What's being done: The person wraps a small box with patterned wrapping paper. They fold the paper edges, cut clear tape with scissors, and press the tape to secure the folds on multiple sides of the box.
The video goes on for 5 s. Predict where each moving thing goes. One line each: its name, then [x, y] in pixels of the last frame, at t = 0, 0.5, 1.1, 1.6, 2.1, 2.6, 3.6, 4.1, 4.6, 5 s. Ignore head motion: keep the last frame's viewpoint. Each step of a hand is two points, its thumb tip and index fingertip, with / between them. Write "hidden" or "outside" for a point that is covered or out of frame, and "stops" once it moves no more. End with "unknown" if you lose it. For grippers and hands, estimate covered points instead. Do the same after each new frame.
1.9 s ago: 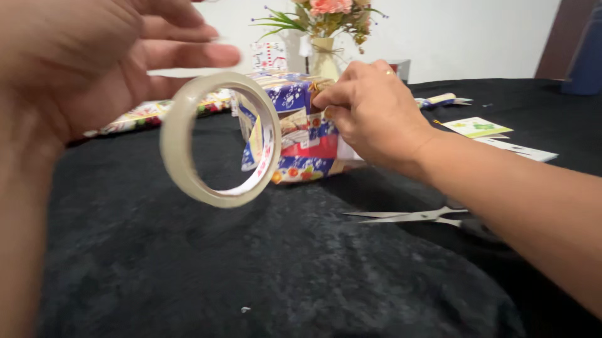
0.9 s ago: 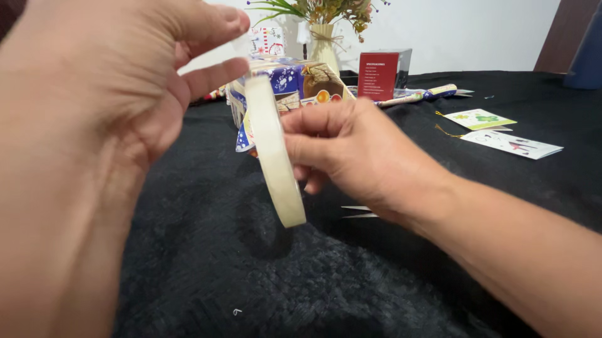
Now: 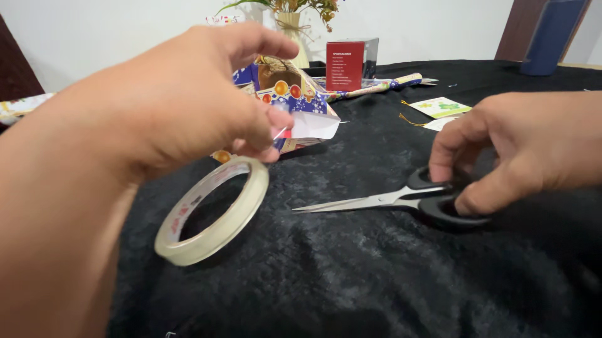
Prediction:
roll of clear tape: [213, 210] [188, 215] [186, 226] [176, 219] [174, 225] [182, 240] [206, 188] [225, 189] [186, 160] [175, 157]
black-handled scissors: [400, 199] [422, 154] [380, 154] [404, 177] [376, 194] stops
left hand: [282, 131]/[300, 56] [242, 136]/[267, 39] [248, 147]/[272, 44] [235, 137]/[255, 36] [237, 51]/[265, 21] [239, 19]/[279, 45] [258, 131]/[253, 61] [268, 122]/[251, 57] [256, 110]/[248, 58] [248, 113]/[239, 53]
right hand: [470, 210]/[454, 179] [512, 162]/[500, 203] [444, 155]/[476, 199] [441, 207]/[453, 189] [325, 101]/[324, 114] [292, 104]/[290, 117] [294, 129]/[282, 128] [294, 130]/[281, 128] [299, 134]/[296, 128] [302, 124]/[298, 126]

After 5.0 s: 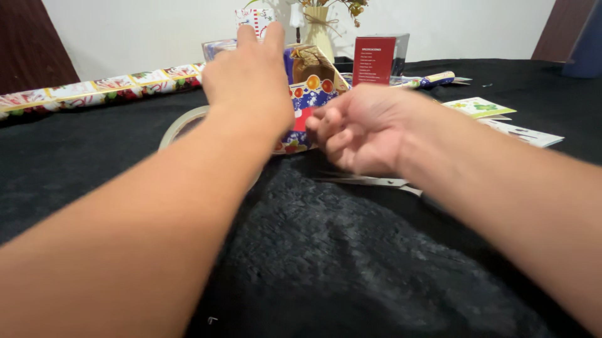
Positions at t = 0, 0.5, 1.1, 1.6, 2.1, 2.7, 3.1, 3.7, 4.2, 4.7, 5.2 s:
roll of clear tape: [198, 141] [170, 159] [146, 170] [158, 185] [134, 173] [152, 126] [149, 140] [150, 148] [146, 145] [150, 111] [226, 153]
box in patterned wrapping paper: [306, 96] [289, 94] [267, 99] [278, 103] [281, 93] [289, 98] [292, 96] [294, 95] [291, 95] [294, 93] [296, 92]
left hand: [271, 100]/[266, 38] [253, 108]/[236, 70] [233, 131]/[199, 119] [249, 129]/[240, 126] [243, 121]/[191, 101] [256, 131]/[242, 103] [268, 134]/[246, 111] [261, 126]/[247, 86] [266, 118]/[235, 91] [272, 116]/[231, 51] [279, 114]/[261, 47]
right hand: [325, 113]/[321, 115] [359, 117]/[346, 98] [324, 157]/[313, 144] [316, 156]/[316, 152] [318, 135]/[322, 135] [329, 130]/[329, 117] [328, 111]/[340, 98] [330, 106]/[341, 99] [318, 98]/[329, 89] [315, 101]/[297, 36] [342, 103]/[344, 103]

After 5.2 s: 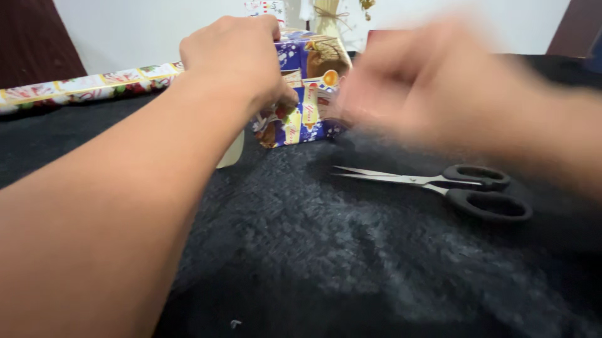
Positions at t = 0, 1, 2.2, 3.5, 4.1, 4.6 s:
roll of clear tape: [231, 152] hidden [219, 82] hidden [215, 94] [236, 152]
box in patterned wrapping paper: [303, 91] [318, 92] [323, 89] [316, 92] stops
left hand: [286, 113]/[268, 45] [304, 96]/[278, 30] [305, 95]/[278, 31] [296, 100]/[273, 32] [293, 111]/[274, 45] [292, 107]/[275, 44]
right hand: [352, 101]/[353, 102] [344, 123]/[375, 105] [332, 104]/[371, 107] [329, 95]/[328, 19] [332, 90]/[317, 40] [331, 91]/[317, 37]

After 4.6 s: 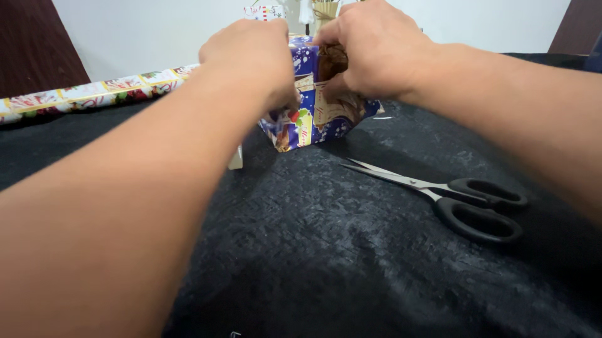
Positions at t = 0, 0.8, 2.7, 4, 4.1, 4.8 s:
roll of clear tape: [236, 158] hidden [262, 116] [385, 210] [384, 211] [330, 216]
box in patterned wrapping paper: [315, 94] [346, 106] [316, 49] stops
left hand: [291, 112]/[274, 50] [289, 90]/[288, 64] outside [318, 106]/[314, 102] [321, 93]/[328, 104] [293, 53]/[298, 71]
right hand: [331, 96]/[316, 42] [367, 101]/[345, 39] outside/[223, 32] [356, 75]/[313, 118] [361, 74]/[312, 116] [341, 69]/[292, 105]

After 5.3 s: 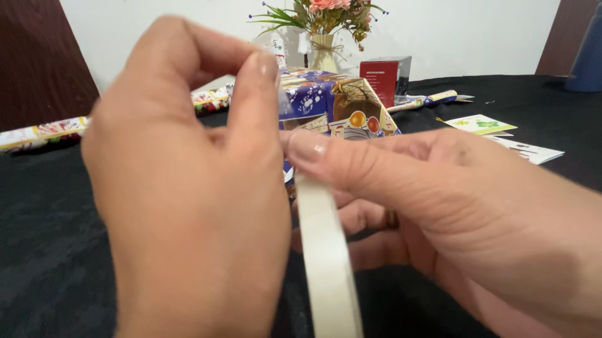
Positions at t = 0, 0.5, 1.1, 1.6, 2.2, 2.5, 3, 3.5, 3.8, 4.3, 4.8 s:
roll of clear tape: [326, 253] [278, 241] [245, 253] [255, 261] [238, 260] [171, 258] [262, 264] [243, 243] [127, 255] [215, 250] [211, 241]
black-handled scissors: hidden [415, 196] [481, 205] [436, 159] [441, 162] [504, 207] [491, 200] stops
box in patterned wrapping paper: [329, 111] [329, 111] [329, 111] [329, 111] [329, 111] [329, 111] [329, 111] [329, 111] [329, 111] [322, 131] [306, 138]
left hand: [265, 58]/[261, 77] [255, 78]/[259, 80] [249, 99]/[246, 82] [290, 119]/[299, 92] [268, 127]/[285, 65] [242, 104]/[242, 53] outside/[327, 61] outside/[293, 51] [228, 59]/[188, 109] [307, 187]/[239, 161] [268, 168]/[243, 153]
right hand: [313, 128]/[295, 181] [451, 219]/[467, 201] [517, 240]/[518, 219] [551, 182]/[497, 229] [508, 211]/[502, 210] [550, 226]/[540, 182] [396, 44]/[382, 59] [349, 29]/[348, 40] [361, 52]/[353, 54] [357, 123]/[342, 118] [317, 143]/[303, 137]

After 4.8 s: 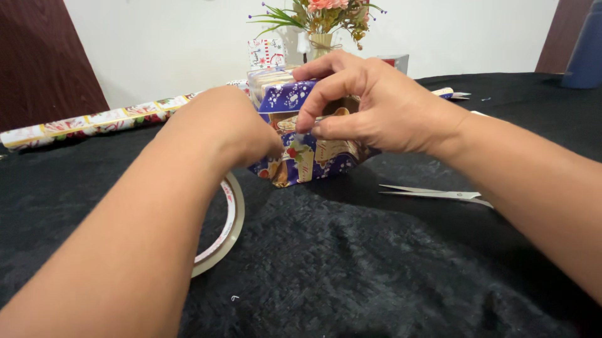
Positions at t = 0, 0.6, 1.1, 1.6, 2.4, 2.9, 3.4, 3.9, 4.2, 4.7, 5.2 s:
roll of clear tape: [216, 227] [219, 223] [185, 209] [238, 215] [237, 217] [237, 220] [207, 205] [300, 172] [335, 173] [342, 209] [360, 227]
box in patterned wrapping paper: [309, 128] [308, 127] [308, 127] [307, 128] [306, 129] [305, 131] [294, 120] [300, 112] stops
left hand: [272, 159]/[248, 144] [279, 157]/[251, 143] [288, 149]/[255, 130] [284, 146]/[255, 60] [286, 137]/[269, 82] [285, 137]/[272, 83] [259, 81]/[235, 76] [239, 52]/[252, 61] [282, 68]/[284, 53] [296, 104]/[280, 53] [295, 89]/[290, 40]
right hand: [320, 135]/[306, 128] [308, 138]/[294, 128] [310, 135]/[291, 127] [317, 133]/[291, 127] [325, 116]/[282, 46] [310, 139]/[286, 45] [332, 104]/[284, 45] [348, 132]/[303, 106] [366, 128]/[322, 135] [388, 159]/[351, 190] [401, 155]/[375, 191]

